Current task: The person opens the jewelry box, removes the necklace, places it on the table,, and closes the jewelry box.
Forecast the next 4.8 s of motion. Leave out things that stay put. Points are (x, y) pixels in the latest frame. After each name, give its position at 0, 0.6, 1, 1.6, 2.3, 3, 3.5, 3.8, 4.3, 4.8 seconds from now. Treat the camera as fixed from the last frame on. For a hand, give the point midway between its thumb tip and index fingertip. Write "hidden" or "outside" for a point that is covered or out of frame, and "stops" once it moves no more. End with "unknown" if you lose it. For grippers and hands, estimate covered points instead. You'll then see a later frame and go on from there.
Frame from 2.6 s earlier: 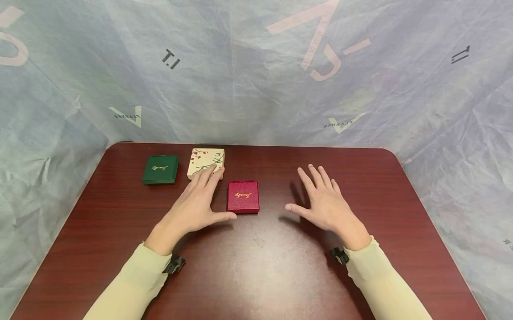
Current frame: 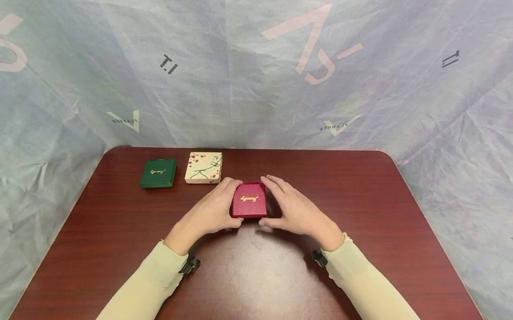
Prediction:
red jewelry box lid: (249, 199) (255, 201) (256, 201) stops

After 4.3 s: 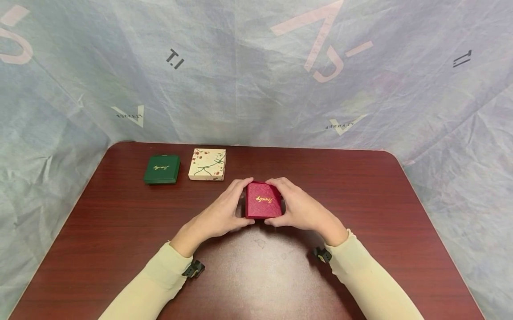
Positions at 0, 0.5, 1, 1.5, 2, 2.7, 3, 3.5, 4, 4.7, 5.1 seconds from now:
red jewelry box lid: (264, 199) (264, 198) (265, 199) (264, 199) (264, 200) (274, 196) (290, 197) (312, 201) (333, 210) (354, 226) (356, 229)
red jewelry box base: (262, 217) (262, 217) (262, 217) (262, 218) (262, 217) (253, 202) (257, 201) stops
right hand: (267, 203) (267, 202) (267, 202) (266, 202) (267, 202) (277, 198) (293, 200) (317, 204) (337, 214) (359, 231) (360, 233)

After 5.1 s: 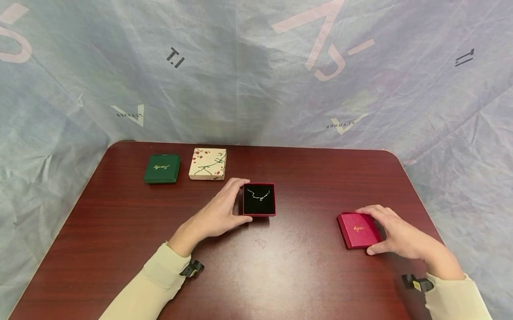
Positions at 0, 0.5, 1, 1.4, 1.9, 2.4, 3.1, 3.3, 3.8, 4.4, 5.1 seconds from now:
red jewelry box base: (259, 201) (260, 201) (261, 204) (263, 212) (264, 217) (264, 227) stops
black foam insert: (259, 199) (259, 200) (260, 203) (260, 211) (261, 215) stops
thin chain necklace: (259, 196) (259, 197) (260, 201) (261, 209) (262, 213) (260, 216) (260, 216) (260, 216) (260, 216) (260, 216) (261, 221)
left hand: (251, 200) (251, 200) (252, 204) (253, 212) (255, 217) stops
right hand: (362, 233) (363, 235) (360, 232) (353, 222) (332, 214) (304, 207) (274, 211) stops

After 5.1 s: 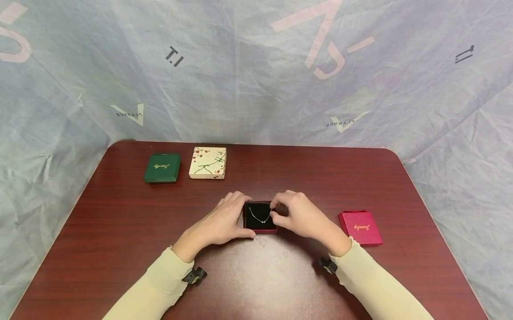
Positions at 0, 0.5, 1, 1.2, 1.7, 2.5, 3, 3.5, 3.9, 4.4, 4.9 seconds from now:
black foam insert: (259, 216) (260, 216) (261, 214) (262, 211) (263, 208) (263, 206) (263, 205) (262, 204) (261, 203) stops
thin chain necklace: (261, 220) (261, 221) (261, 216) (262, 214) (264, 211) (264, 209) (264, 208) (263, 207) (261, 205) stops
left hand: (254, 218) (255, 218) (253, 220) (253, 220) (252, 216) (253, 207) stops
right hand: (273, 213) (270, 208) (271, 204) (272, 202) (274, 199) (274, 196) (274, 193) (275, 190) (268, 208) (265, 210) (264, 211)

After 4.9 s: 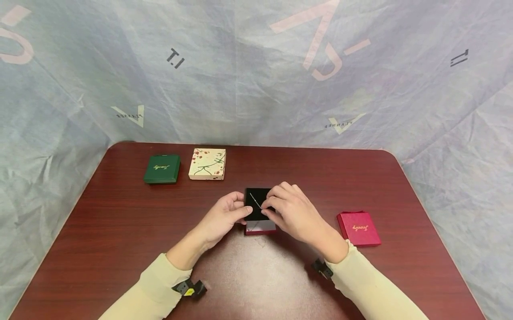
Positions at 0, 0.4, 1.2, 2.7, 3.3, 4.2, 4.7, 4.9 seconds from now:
thin chain necklace: (259, 205) (259, 199) (257, 194) (252, 190) (255, 189) (270, 188) (272, 187) (274, 187)
right hand: (264, 211) (266, 202) (261, 190) (255, 186) (260, 185) (269, 178) (273, 176) (276, 176)

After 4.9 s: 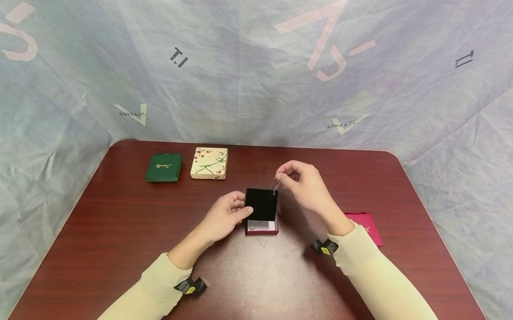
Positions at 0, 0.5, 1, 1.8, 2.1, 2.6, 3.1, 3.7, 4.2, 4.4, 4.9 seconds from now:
thin chain necklace: (277, 187) (279, 188) (280, 190) (277, 189) (277, 190) (278, 193) (279, 191) (287, 188) (297, 183) (305, 181) (310, 174)
right hand: (278, 176) (283, 177) (281, 178) (275, 177) (275, 177) (279, 178) (282, 177) (298, 173) (313, 166) (317, 164) (323, 150)

